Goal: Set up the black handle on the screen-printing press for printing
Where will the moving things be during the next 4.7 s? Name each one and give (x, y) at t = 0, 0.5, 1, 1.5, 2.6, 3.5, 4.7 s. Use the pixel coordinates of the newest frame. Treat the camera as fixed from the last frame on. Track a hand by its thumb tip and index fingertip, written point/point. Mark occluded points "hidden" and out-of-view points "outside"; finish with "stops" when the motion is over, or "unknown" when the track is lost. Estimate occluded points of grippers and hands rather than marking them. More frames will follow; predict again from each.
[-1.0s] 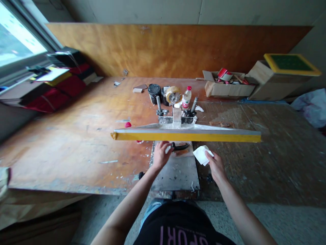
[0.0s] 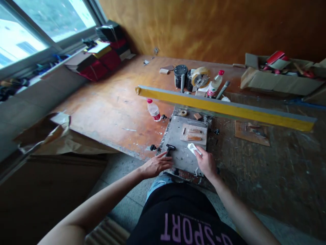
black plastic handle: (169, 150) (167, 153) (167, 153) (169, 151) (182, 150) (171, 153) (174, 148)
white wiping tissue: (193, 148) (170, 145) (171, 145) (177, 149) (207, 144) (180, 152) (219, 121)
left hand: (167, 169)/(173, 171) (167, 156)/(166, 155) (167, 156)/(166, 154) (168, 155)/(166, 151) (182, 150)/(188, 150) (169, 158)/(169, 154) (172, 151)/(176, 150)
right hand: (195, 151)/(192, 146) (171, 152)/(164, 146) (175, 153)/(167, 149) (177, 156)/(170, 152) (212, 143)/(209, 140) (184, 152)/(180, 150) (219, 129)/(223, 119)

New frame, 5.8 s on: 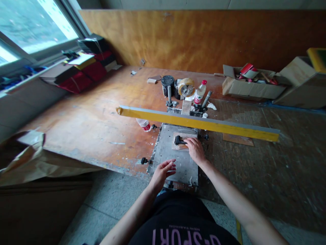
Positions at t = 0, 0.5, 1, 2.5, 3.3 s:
printing screen frame with yellow-taped edge: (193, 122) (193, 122) (181, 151) (177, 154) (185, 137)
small ink squeegee: hidden hidden (213, 128) (177, 137) (215, 116)
left hand: (173, 163)/(175, 160) (157, 145)/(159, 141) (143, 131)/(154, 135) (156, 151)/(156, 146) (143, 123)/(150, 121)
right hand: (187, 144)/(183, 141) (186, 145)/(184, 139) (214, 130)/(212, 126) (181, 139)/(179, 141) (213, 115)/(213, 110)

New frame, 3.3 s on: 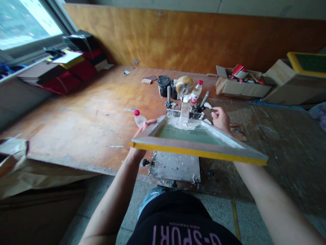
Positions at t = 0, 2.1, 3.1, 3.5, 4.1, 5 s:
black plastic handle: hidden (173, 150) (175, 152) (170, 150) (167, 161) (170, 167)
white wiping tissue: hidden (216, 136) (177, 164) (189, 171) (194, 149) (174, 162)
printing screen frame with yellow-taped edge: (191, 136) (201, 120) stops
left hand: (148, 124)/(154, 122) (177, 156)/(174, 156) (179, 164)/(176, 163) (170, 154)/(170, 157) (168, 167)/(167, 165) (172, 171)/(172, 166)
right hand: (211, 114)/(211, 109) (217, 130)/(215, 128) (184, 170)/(173, 163) (193, 171)/(187, 172) (199, 153)/(193, 148) (178, 161)/(175, 162)

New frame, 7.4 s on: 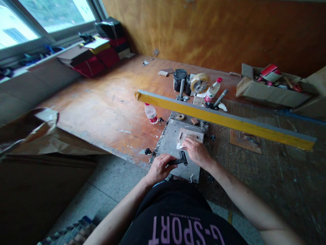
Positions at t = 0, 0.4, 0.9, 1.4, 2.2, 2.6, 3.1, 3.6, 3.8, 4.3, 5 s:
black plastic handle: (178, 161) (176, 157) (174, 158) (178, 160) (175, 156) (177, 159) (176, 157) (178, 157) (175, 157) stops
white wiping tissue: (180, 145) (190, 145) (181, 151) (182, 147) (187, 155) (181, 151) (181, 151) (181, 147) (182, 152) (179, 145) (179, 145)
left hand: (177, 165)/(176, 161) (175, 162)/(173, 159) (176, 162)/(174, 158) (178, 165)/(176, 160) (176, 161)/(174, 157) (177, 163)/(175, 159) (177, 161)/(175, 157) (177, 161)/(176, 157) (176, 161)/(175, 157) (175, 160)/(174, 155) (174, 158)/(172, 154)
right hand: (184, 147)/(184, 149) (194, 150)/(192, 149) (181, 152)/(182, 155) (182, 147)/(183, 151) (189, 149)/(186, 150) (181, 151)/(181, 154) (181, 151)/(182, 155) (182, 149)/(182, 153) (181, 149)/(181, 154) (180, 146)/(180, 151) (180, 147)/(179, 153)

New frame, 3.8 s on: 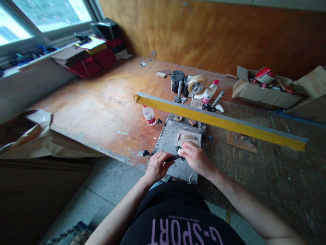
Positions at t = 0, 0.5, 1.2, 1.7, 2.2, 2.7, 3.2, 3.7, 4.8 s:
black plastic handle: (174, 158) (174, 157) (174, 156) (168, 149) (168, 148) (162, 144) (167, 145) (159, 145) (113, 191)
white wiping tissue: (180, 152) (178, 146) (177, 146) (173, 146) (171, 143) (173, 158) (164, 152) (174, 185) hidden
left hand: (175, 162)/(174, 157) (173, 161)/(172, 156) (172, 159)/(171, 155) (168, 152)/(169, 150) (168, 151)/(169, 148) (167, 150)/(164, 145) (168, 165)/(168, 149) (163, 150)/(161, 151) (123, 187)/(131, 179)
right hand: (179, 150)/(180, 155) (178, 147)/(179, 151) (178, 148)/(177, 154) (172, 150)/(170, 154) (173, 147)/(168, 146) (174, 160)/(170, 160) (168, 157)/(160, 152) (173, 183)/(168, 188) unknown

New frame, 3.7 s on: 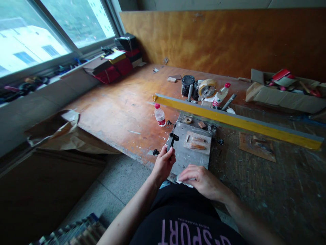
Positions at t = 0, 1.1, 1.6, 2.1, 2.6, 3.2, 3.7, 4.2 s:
black plastic handle: (171, 143) (129, 181) outside outside outside hidden hidden hidden
white wiping tissue: (183, 181) hidden hidden hidden hidden (215, 170) hidden hidden
left hand: (174, 149)/(171, 150) (137, 179)/(143, 174) outside unknown

